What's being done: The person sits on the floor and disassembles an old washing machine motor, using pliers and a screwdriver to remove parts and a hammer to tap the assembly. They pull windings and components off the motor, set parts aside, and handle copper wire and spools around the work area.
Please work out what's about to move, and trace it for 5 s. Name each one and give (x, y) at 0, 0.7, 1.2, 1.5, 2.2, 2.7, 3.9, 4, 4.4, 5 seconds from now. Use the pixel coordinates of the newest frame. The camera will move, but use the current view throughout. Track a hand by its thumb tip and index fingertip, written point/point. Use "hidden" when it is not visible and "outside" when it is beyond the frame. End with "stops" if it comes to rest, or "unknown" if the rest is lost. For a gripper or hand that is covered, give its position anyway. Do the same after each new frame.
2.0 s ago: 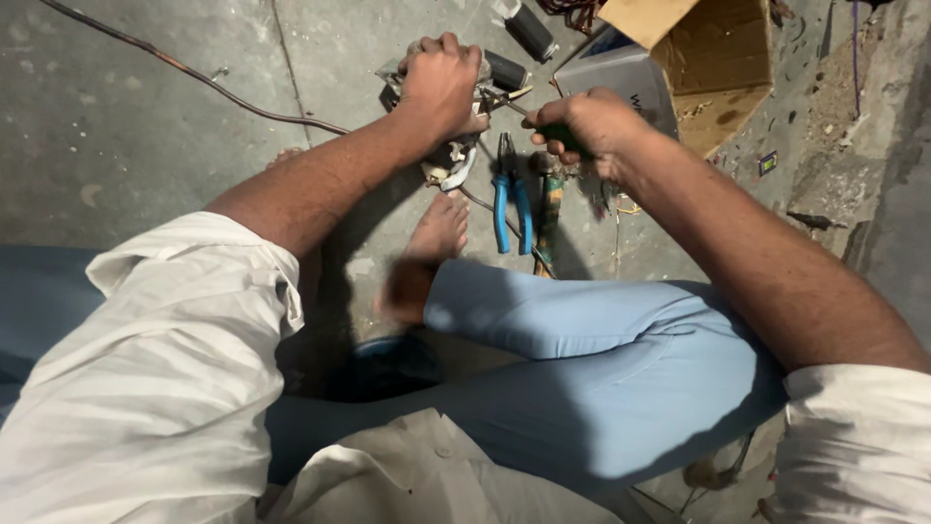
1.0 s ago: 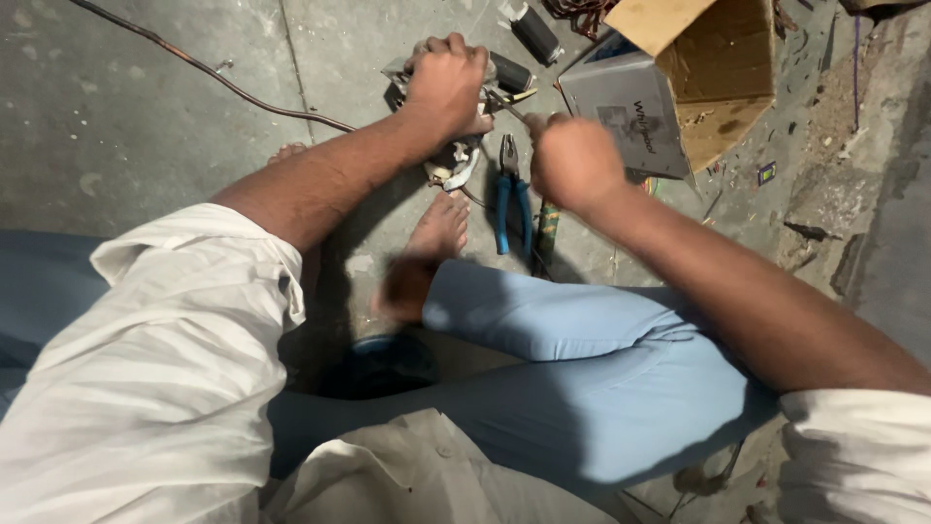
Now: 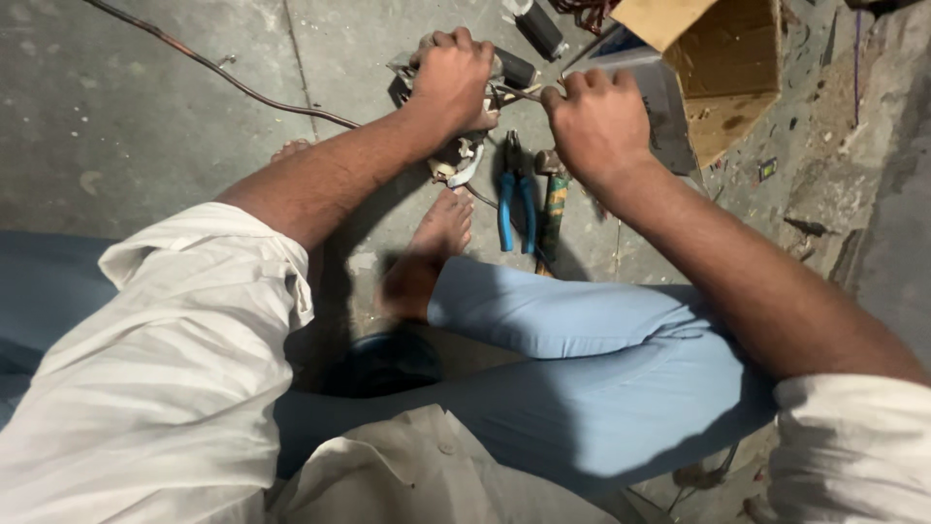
green-handled screwdriver: (541, 99) (531, 105) (558, 119) (536, 97) (539, 94) (551, 99) stops
right hand: (562, 122)/(551, 93) (551, 136)/(545, 112) (563, 116)/(550, 121) (551, 132)/(540, 91) (568, 109)/(556, 91) (561, 109)/(555, 95) (559, 117)/(569, 100) stops

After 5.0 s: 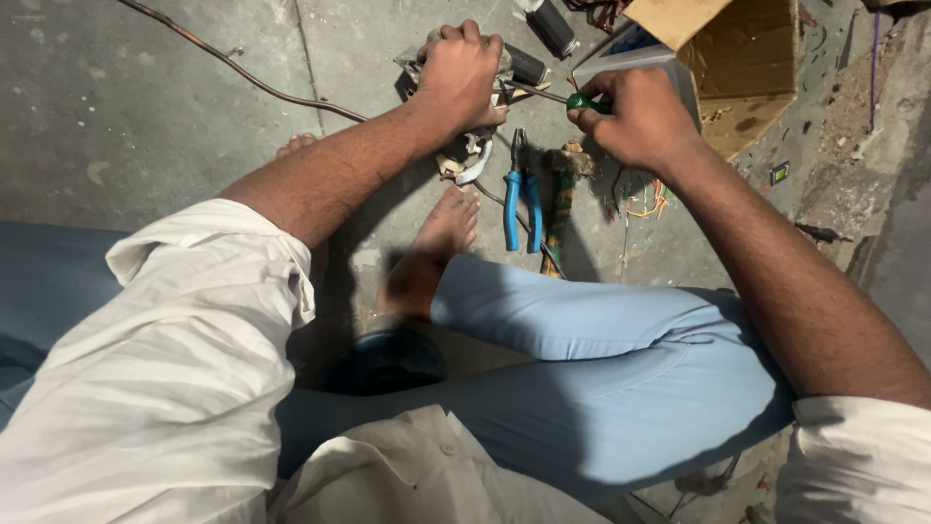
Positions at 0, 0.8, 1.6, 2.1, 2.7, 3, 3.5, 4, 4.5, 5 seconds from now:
right hand: (576, 115)/(587, 98) (564, 123)/(567, 103) (574, 118)/(587, 105) (571, 124)/(583, 109) (566, 120)/(573, 120) (567, 111)/(573, 89) (567, 123)/(582, 108) (565, 120)/(576, 125) (556, 132)/(572, 114) (565, 132)/(580, 106)

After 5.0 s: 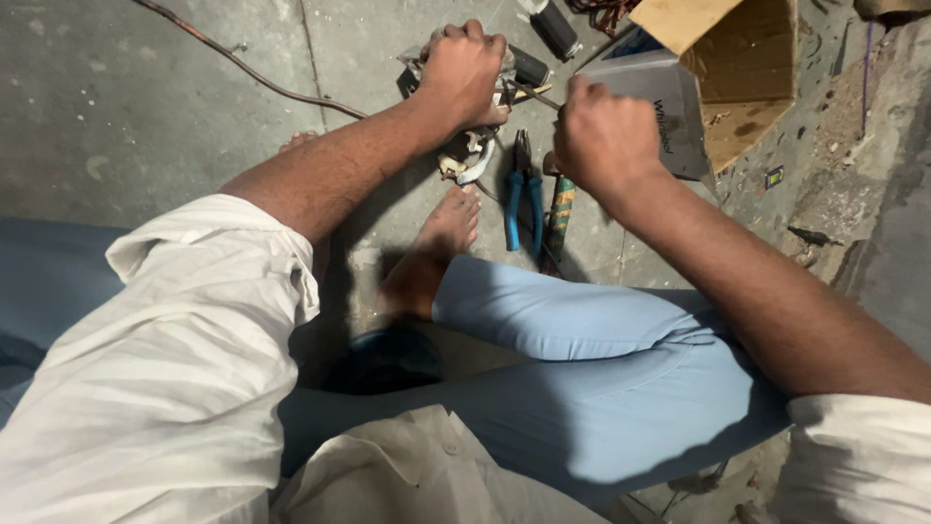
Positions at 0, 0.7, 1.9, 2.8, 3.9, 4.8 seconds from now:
green-handled screwdriver: (557, 108) (556, 103) (597, 121) (561, 93) stops
left hand: (496, 114)/(483, 45) (496, 115)/(483, 44) (493, 103)/(472, 38) (471, 115)/(467, 62) (478, 126)/(474, 64) (471, 127)/(472, 63)
right hand: (566, 133)/(582, 107) (570, 123)/(581, 95) (595, 138)/(600, 132) (476, 100)/(485, 83) (479, 119)/(487, 104) (486, 126)/(493, 109)

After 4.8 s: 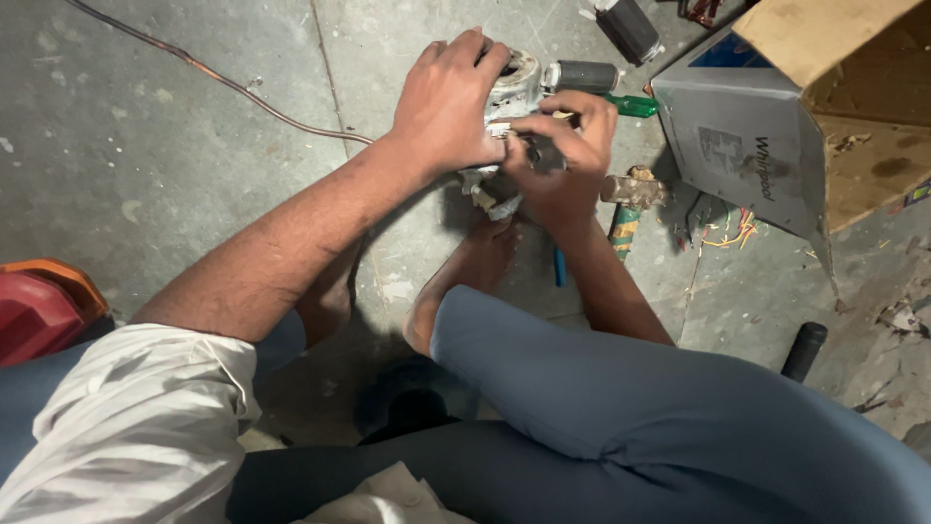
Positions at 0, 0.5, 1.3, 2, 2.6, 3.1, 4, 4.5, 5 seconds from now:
silver washing machine motor: (505, 112) (481, 109) (482, 112) (487, 106) (477, 103) (467, 94) (455, 95) (480, 85) (505, 83)
blue-handled pliers: (561, 262) (561, 262) (561, 262) (561, 262) (561, 262) (561, 262) (581, 205) (616, 143) (605, 81)
left hand: (501, 134)/(502, 57) (473, 103)/(480, 73) (476, 106)/(491, 76) (455, 115)/(473, 70) (461, 150)/(474, 43) (441, 134)/(485, 35) (437, 142)/(426, 51) (460, 131)/(494, 22) (472, 128)/(535, 28)
right hand: (514, 141)/(521, 122) (517, 111)/(529, 101) (513, 112)/(523, 100) (551, 123)/(562, 118) (553, 151)/(557, 144) (631, 135)/(639, 117) (539, 251)/(580, 219) (672, 236)/(633, 192) (756, 131)/(718, 84)

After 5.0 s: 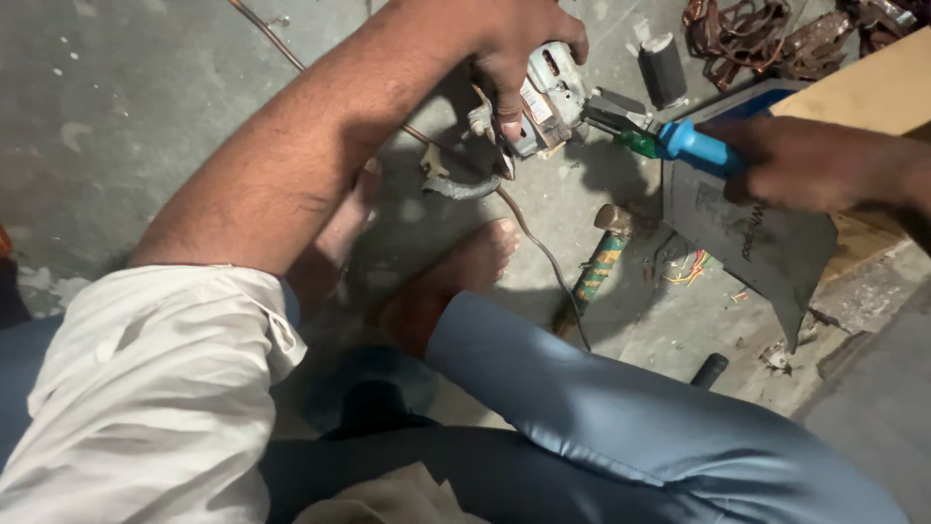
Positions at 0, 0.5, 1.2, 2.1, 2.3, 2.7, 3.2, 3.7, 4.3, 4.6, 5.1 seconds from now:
silver washing machine motor: (538, 99) (545, 99) (541, 100) (530, 111) (525, 111) (525, 107) (540, 95) (538, 84) (535, 100) (526, 98) (549, 77)
blue-handled pliers: (672, 141) (669, 138) (629, 163) (617, 189) (621, 225) (632, 265) (638, 153) (640, 140) (666, 186) (678, 224) (776, 119)
left hand: (499, 134)/(576, 54) (507, 135)/(577, 56) (518, 140)/(576, 42) (514, 141)/(564, 54) (511, 139)/(562, 56) (517, 140)/(545, 66) (525, 135)/(547, 36) (534, 124)/(550, 16) (538, 139)/(568, 44) (531, 139)/(518, 68) (569, 107)/(542, 14)
right hand: (736, 198)/(711, 149) (744, 196)/(728, 156) (681, 217)/(648, 172) (646, 201)/(645, 175) (639, 205)/(644, 181) (637, 198)/(652, 156) (675, 143)/(685, 97) (665, 126)/(683, 84) (659, 137)/(681, 107) (645, 143)/(674, 119) (721, 95)/(743, 63)

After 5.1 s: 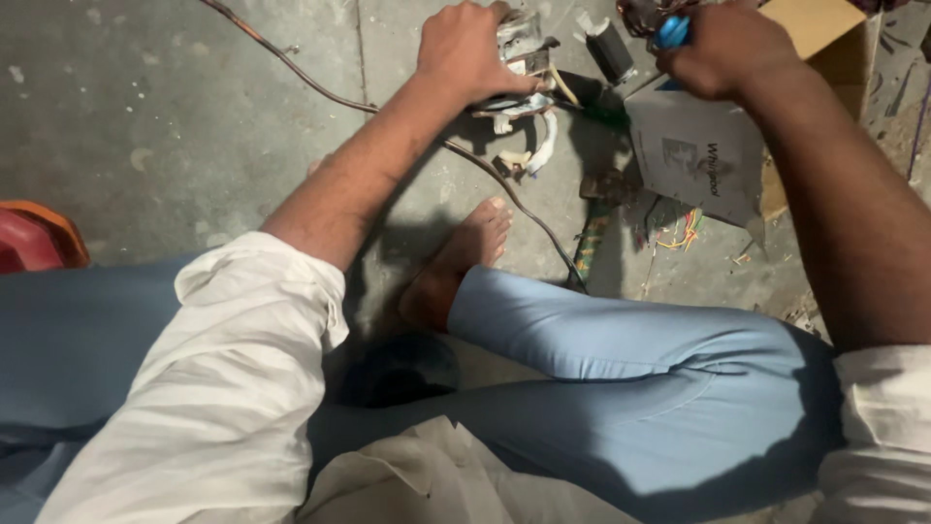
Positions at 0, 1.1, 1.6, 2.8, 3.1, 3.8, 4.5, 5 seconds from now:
silver washing machine motor: (515, 70) (503, 66) (501, 72) (495, 102) (494, 102) (529, 110) (537, 114) (543, 104)
blue-handled pliers: (672, 31) (489, 175) (500, 166) (533, 204) (541, 205) (579, 203) (572, 204) (581, 195)
left hand: (535, 91)/(500, 21) (473, 110)/outside (473, 124)/(480, 10) (478, 143)/(499, 54) (481, 143)/(497, 55) (514, 143)/(526, 53) (525, 144)/(538, 57) (531, 130)/(538, 41)
right hand: (666, 62)/(679, 34) (498, 189)/(452, 193) (501, 178)/(479, 193) (531, 229)/(524, 234) (530, 221)/(524, 227) (561, 218)/(565, 224) (556, 216)/(563, 222) (563, 205)/(571, 210)

